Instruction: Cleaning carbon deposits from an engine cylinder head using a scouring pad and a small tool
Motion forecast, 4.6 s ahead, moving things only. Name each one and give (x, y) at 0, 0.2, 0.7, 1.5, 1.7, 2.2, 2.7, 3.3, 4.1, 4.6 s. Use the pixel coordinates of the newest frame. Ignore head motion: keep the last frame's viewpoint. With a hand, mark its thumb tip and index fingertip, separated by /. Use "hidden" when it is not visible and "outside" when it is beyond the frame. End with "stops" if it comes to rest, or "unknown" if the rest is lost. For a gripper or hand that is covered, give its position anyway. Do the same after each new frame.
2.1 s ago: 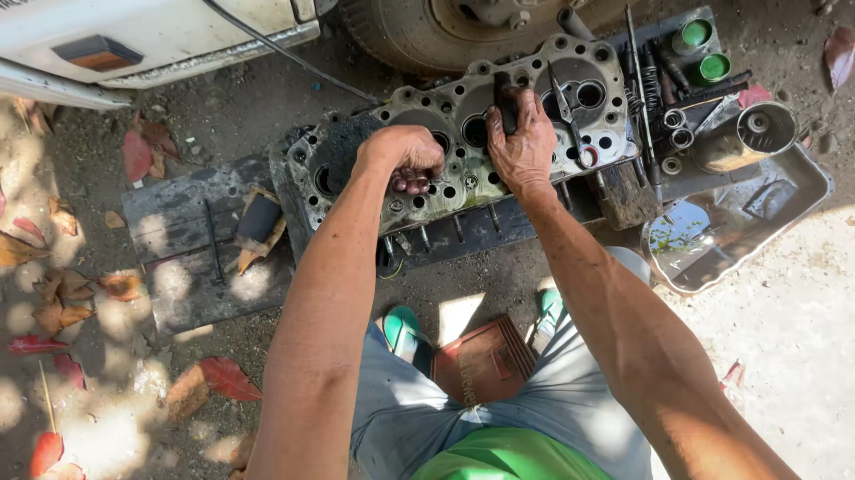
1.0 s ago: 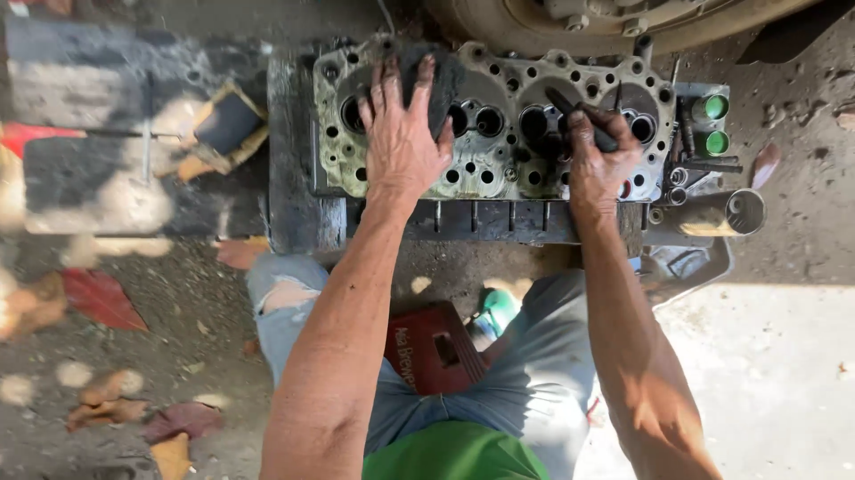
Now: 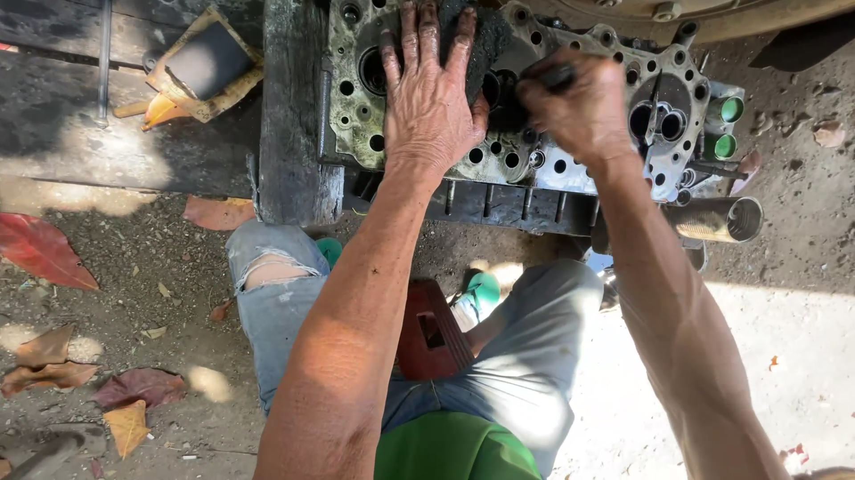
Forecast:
right hand: (525, 86)/(528, 79) (533, 73)/(534, 77) (522, 78)/(526, 77) (530, 78)/(539, 80) (527, 74)/(537, 73) (538, 91)/(538, 99) (520, 84)/(524, 102) (527, 75)/(528, 93) (528, 70)/(539, 81) (525, 73)/(532, 91)

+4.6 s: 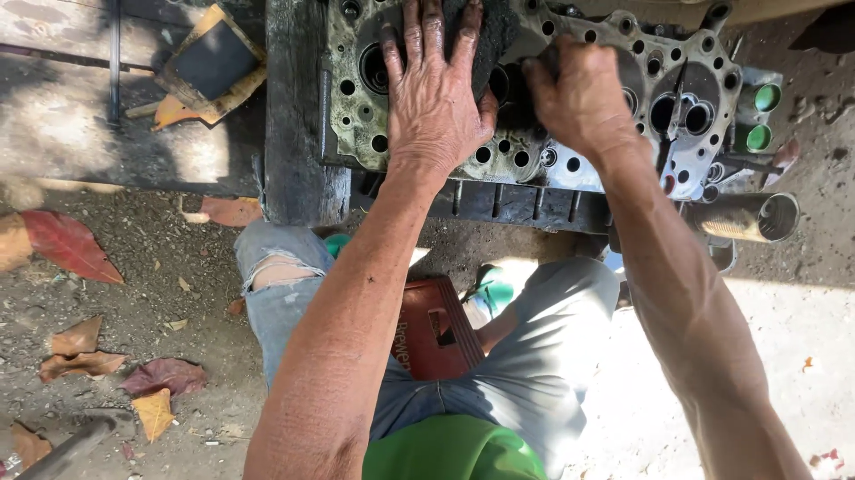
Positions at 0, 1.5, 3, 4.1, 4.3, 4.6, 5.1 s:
small black-handled tool: (548, 61) (547, 71) (563, 72) (558, 75) (553, 71) (574, 63) (562, 76)
right hand: (536, 64)/(544, 82) (544, 65)/(543, 74) (561, 65)/(571, 74) (572, 43)/(578, 60) (565, 49)/(570, 51) (583, 30)/(591, 38) (525, 74)/(567, 66)

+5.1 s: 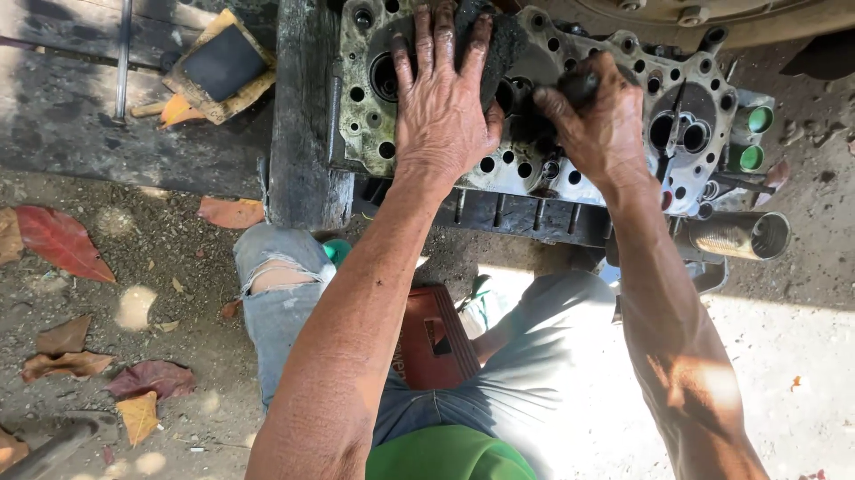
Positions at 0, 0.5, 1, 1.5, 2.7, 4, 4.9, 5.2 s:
small black-handled tool: (573, 91) (563, 98) (565, 100) (567, 96) (562, 80) (553, 84) (562, 84) (566, 79)
left hand: (489, 107)/(481, 16) (493, 107)/(483, 17) (490, 108)/(482, 21) (486, 110)/(479, 23) (486, 107)/(474, 24) (481, 107)/(470, 30) stops
right hand: (537, 87)/(577, 82) (548, 92)/(547, 102) (550, 88)/(553, 106) (546, 89)/(549, 94) (541, 92)/(546, 85) (542, 96)/(542, 90) (539, 86)/(548, 83) (545, 72)/(555, 70)

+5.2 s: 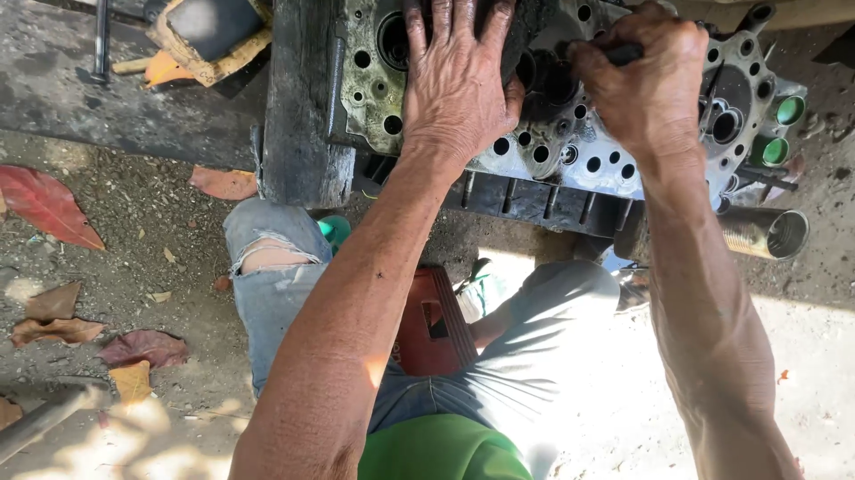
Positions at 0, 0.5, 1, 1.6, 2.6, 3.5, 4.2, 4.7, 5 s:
small black-handled tool: (608, 57) (601, 68) (598, 72) (585, 64) (575, 72) (586, 70) (583, 73) (579, 64) (579, 65)
right hand: (585, 47)/(597, 46) (577, 55)/(583, 57) (574, 56)/(588, 72) (564, 76)/(565, 59) (567, 96)/(560, 75) (576, 93)/(574, 73) (575, 92)/(566, 56) (578, 97)/(564, 61) (578, 92)/(566, 63)

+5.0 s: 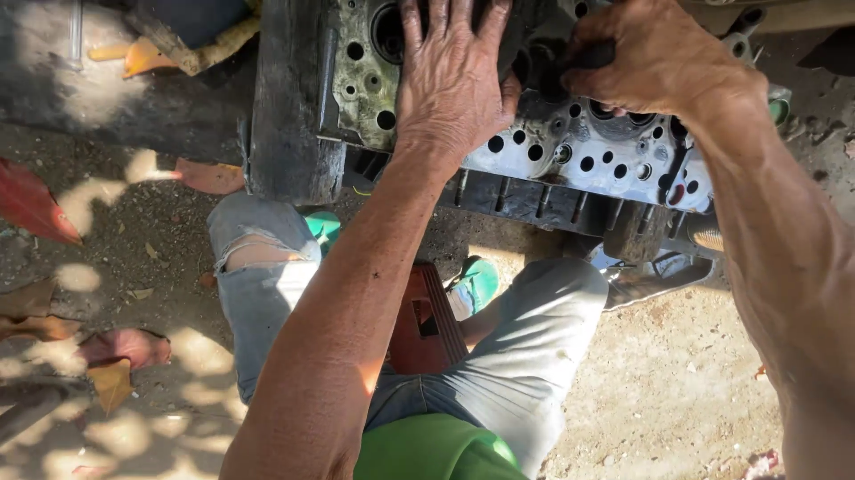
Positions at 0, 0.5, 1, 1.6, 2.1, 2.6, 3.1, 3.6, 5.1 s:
dark scouring pad: (517, 20) (519, 22) (521, 19) (525, 12) (523, 6) (535, 16) (533, 24) (528, 26) (514, 24)
small black-handled tool: (585, 57) (592, 65) (594, 63) (580, 64) (581, 82) (588, 69) (595, 71) (596, 54) (598, 84)
left hand: (504, 79)/outside (506, 81)/outside (507, 75)/outside (505, 78)/outside (507, 87)/outside (526, 89)/outside (527, 90)/outside (514, 92)/outside (510, 92)/outside
right hand: (583, 86)/(571, 55) (592, 91)/(573, 59) (597, 88)/(579, 56) (565, 80)/(567, 58) (566, 107)/(564, 75) (577, 75)/(589, 65) (581, 77)/(577, 85) (583, 65)/(588, 39) (581, 105)/(581, 96)

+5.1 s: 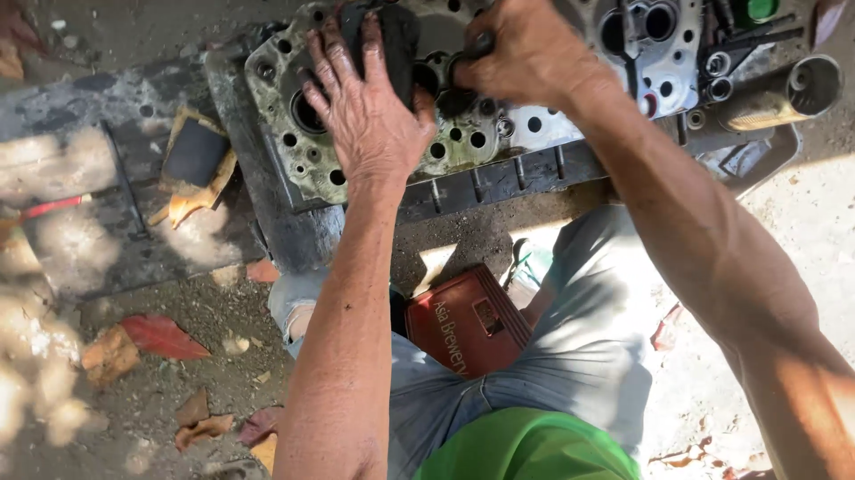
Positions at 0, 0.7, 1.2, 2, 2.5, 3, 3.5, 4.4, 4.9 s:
right hand: (469, 76)/(469, 67) (456, 68)/(459, 69) (459, 65)/(456, 64) (462, 60)/(468, 62) (462, 72)/(444, 65) (456, 70)/(453, 60) (469, 72)/(453, 61) (470, 57)/(461, 52) (472, 58)/(459, 45)

